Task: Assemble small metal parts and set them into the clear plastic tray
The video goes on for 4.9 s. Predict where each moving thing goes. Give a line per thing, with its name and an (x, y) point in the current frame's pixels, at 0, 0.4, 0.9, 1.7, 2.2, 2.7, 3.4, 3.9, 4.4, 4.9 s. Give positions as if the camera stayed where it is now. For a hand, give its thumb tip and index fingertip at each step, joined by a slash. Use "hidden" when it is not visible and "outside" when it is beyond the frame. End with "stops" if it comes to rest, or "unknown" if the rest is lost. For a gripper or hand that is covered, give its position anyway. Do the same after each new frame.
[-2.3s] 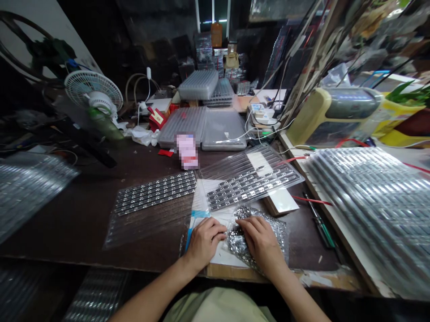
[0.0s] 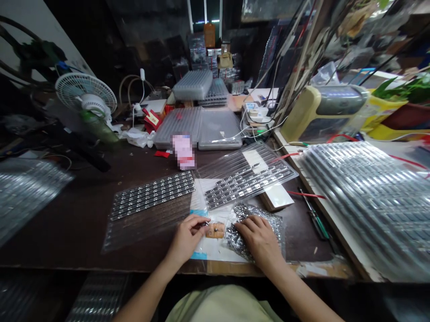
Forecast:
small metal part: (204, 224) (213, 230) (215, 230) (204, 222) (218, 225) (220, 231) (166, 203) hidden hidden hidden
left hand: (207, 225)/(210, 221) (213, 229)/(217, 225) (214, 229)/(219, 227) (207, 221)/(212, 220) (218, 225)/(221, 222) (223, 230)/(226, 227) (174, 199)/(176, 198) (208, 192)/(209, 194) unknown
right hand: (239, 228)/(234, 227) (240, 222)/(233, 220) (240, 222)/(232, 216) (244, 232)/(230, 224) (239, 223)/(236, 221) (241, 223)/(238, 224) (216, 227)/(215, 229) (213, 231)/(214, 228) (238, 233)/(241, 235) (238, 222)/(233, 220)

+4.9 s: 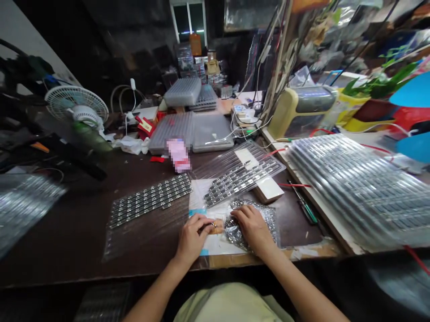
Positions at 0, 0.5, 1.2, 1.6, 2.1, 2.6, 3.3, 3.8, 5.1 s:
small metal part: (211, 224) (215, 225) (198, 219) (200, 217) (217, 223) (220, 228) (165, 207) hidden hidden
left hand: (210, 225)/(214, 223) (214, 226)/(218, 223) (202, 216)/(204, 215) (203, 217)/(206, 215) (217, 222)/(221, 219) (223, 227)/(226, 224) (172, 203)/(173, 202) (186, 199)/(188, 199) (198, 193)/(200, 193)
right hand: (235, 216)/(231, 215) (227, 224)/(226, 223) (212, 225)/(211, 226) (238, 229)/(226, 223) (235, 218)/(232, 219) (239, 218)/(231, 214) (214, 225)/(215, 227) (226, 223)/(217, 216) (236, 220)/(231, 219)

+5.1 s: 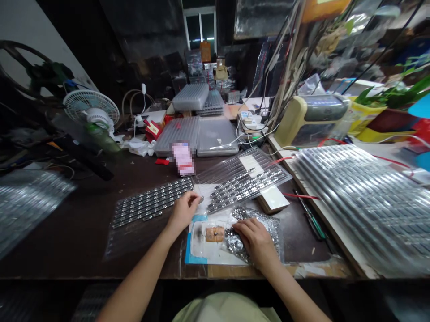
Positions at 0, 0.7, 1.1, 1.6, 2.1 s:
small metal part: (201, 199) (213, 235) (214, 232) (206, 224) (205, 226)
left hand: (200, 199)/(202, 199) (214, 234)/(218, 230) (211, 230)/(215, 229) (209, 225)/(211, 223) (209, 225)/(212, 224)
right hand: (237, 229)/(232, 228) (235, 229)/(231, 229) (225, 229)/(226, 232) (216, 233)/(211, 231) (229, 234)/(219, 226)

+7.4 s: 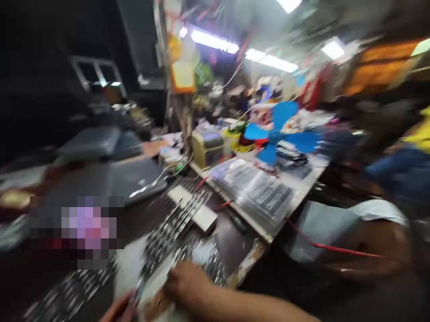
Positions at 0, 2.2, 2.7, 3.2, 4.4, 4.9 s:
small metal part: hidden hidden hidden (146, 290) (163, 286) (119, 304)

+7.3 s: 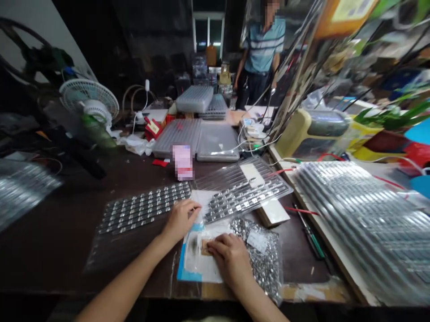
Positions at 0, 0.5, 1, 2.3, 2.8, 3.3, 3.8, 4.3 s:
small metal part: hidden (210, 204) (186, 235) hidden hidden (202, 235) (218, 244) (218, 247)
left hand: (197, 207)/(200, 208) (208, 200)/(210, 205) (190, 236)/(190, 231) unknown

